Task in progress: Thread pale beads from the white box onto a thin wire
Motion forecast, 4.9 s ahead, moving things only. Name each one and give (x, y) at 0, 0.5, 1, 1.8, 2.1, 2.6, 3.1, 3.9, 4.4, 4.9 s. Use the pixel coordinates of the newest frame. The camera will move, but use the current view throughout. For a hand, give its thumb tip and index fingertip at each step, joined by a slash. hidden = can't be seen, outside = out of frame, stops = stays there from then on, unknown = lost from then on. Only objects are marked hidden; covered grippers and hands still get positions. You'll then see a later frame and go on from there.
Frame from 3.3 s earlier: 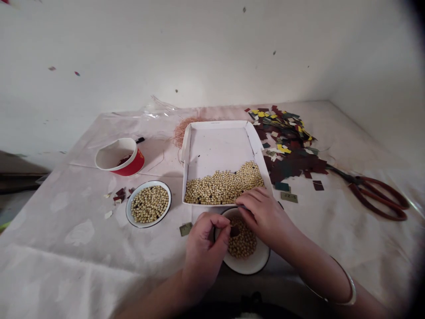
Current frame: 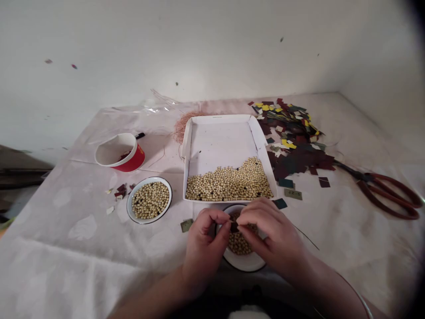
thin wire with dark red tab and threaded beads: (233, 226) (232, 223) (234, 226) (227, 219) (228, 214) (226, 206) (226, 202) (228, 178) stops
left hand: (226, 223)/(226, 223) (227, 223)/(226, 223) (227, 223)/(225, 222) (221, 218)/(222, 216) (221, 214)/(222, 214) (221, 204)/(222, 203) (220, 201)/(221, 201) (223, 175)/(227, 172) (226, 177)/(227, 175) (227, 177)/(228, 174)
right hand: (243, 224)/(241, 227) (238, 226)/(237, 232) (244, 223)/(245, 223) (261, 214)/(262, 206) (258, 221)/(253, 218) (255, 212)/(249, 207) (273, 197)/(268, 196) (242, 174)/(240, 178) (233, 184)/(233, 188) (234, 180)/(233, 185)

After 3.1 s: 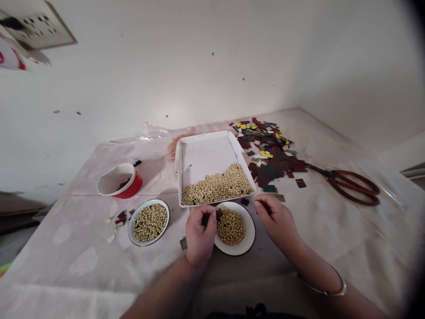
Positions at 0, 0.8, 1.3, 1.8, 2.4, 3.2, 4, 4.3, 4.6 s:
thin wire with dark red tab and threaded beads: (219, 214) (218, 191) (216, 193) (218, 193) (220, 194) (221, 193) (218, 191) stops
left hand: (213, 213)/(215, 213) (213, 190)/(216, 186) (215, 191)/(216, 189) (216, 191)/(217, 188) (216, 192)/(218, 189) (215, 195)/(216, 195) stops
right hand: (257, 203)/(254, 202) (231, 186)/(230, 190) (222, 197)/(223, 200) (223, 193)/(222, 197) (228, 196)/(229, 197) (227, 187)/(226, 190) (232, 189)/(231, 188) (232, 188)/(233, 192) (223, 189)/(225, 192)

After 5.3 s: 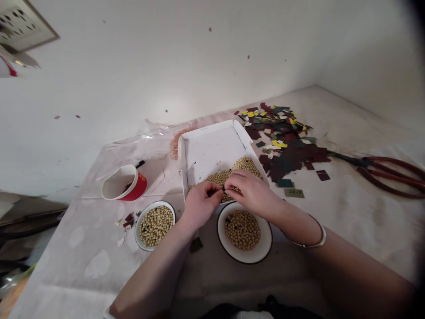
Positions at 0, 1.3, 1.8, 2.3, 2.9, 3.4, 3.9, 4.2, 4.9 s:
right hand: (228, 189)/(229, 194) (241, 187)/(242, 189) (241, 186)/(242, 188) (241, 186)/(242, 190) (240, 186)/(241, 189) (232, 193)/(235, 194) (230, 190)/(232, 193) (231, 189)/(234, 193) (237, 201)/(238, 204)

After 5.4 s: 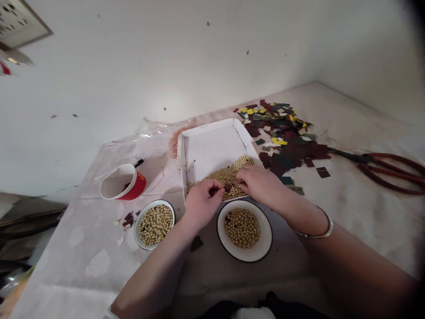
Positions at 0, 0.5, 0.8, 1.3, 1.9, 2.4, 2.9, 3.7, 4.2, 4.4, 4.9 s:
right hand: (241, 184)/(242, 185) (240, 185)/(240, 186) (240, 185)/(241, 186) (230, 187)/(232, 190) (228, 187)/(230, 189) (239, 181)/(239, 185) (243, 181)/(243, 185) (239, 185)/(239, 184) (237, 185)/(234, 184) (237, 186)/(235, 186) (239, 187)/(236, 188)

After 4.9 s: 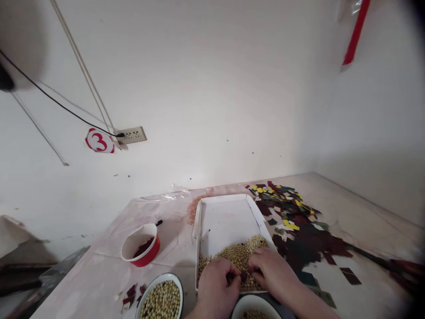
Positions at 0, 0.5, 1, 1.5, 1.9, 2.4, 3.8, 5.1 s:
left hand: (233, 279)/(238, 279) (233, 278)/(237, 278) (232, 276)/(237, 279) (239, 283)/(245, 287) (241, 283)/(246, 288) (234, 276)/(240, 279) stops
right hand: (259, 274)/(255, 275) (255, 267)/(254, 269) (256, 283)/(258, 291) (252, 282)/(254, 291) (251, 281)/(254, 290) (255, 293)/(255, 295) (258, 283)/(262, 292) (263, 288)/(256, 288)

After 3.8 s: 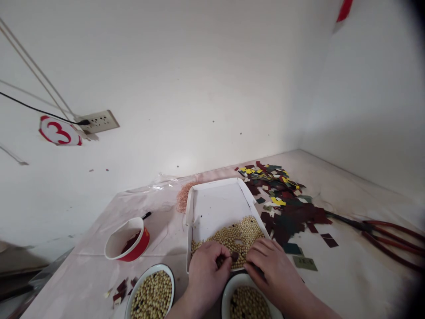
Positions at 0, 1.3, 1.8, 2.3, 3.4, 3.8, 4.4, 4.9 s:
thin wire with dark red tab and threaded beads: (234, 256) (236, 258) (241, 268) (241, 270) (242, 266) (241, 267) (239, 259) (239, 260)
left hand: (225, 260)/(229, 262) (226, 262)/(231, 264) (234, 271)/(239, 276) (235, 272)/(240, 277) (235, 270)/(238, 275) (233, 269)/(238, 273) (229, 263)/(232, 266) (228, 263)/(232, 267)
right hand: (247, 263)/(251, 270) (252, 267)/(245, 268) (248, 271)/(241, 271) (250, 270)/(250, 277) (247, 267)/(241, 267) (247, 267)/(245, 272) (249, 262)/(249, 259) (249, 262)/(252, 271)

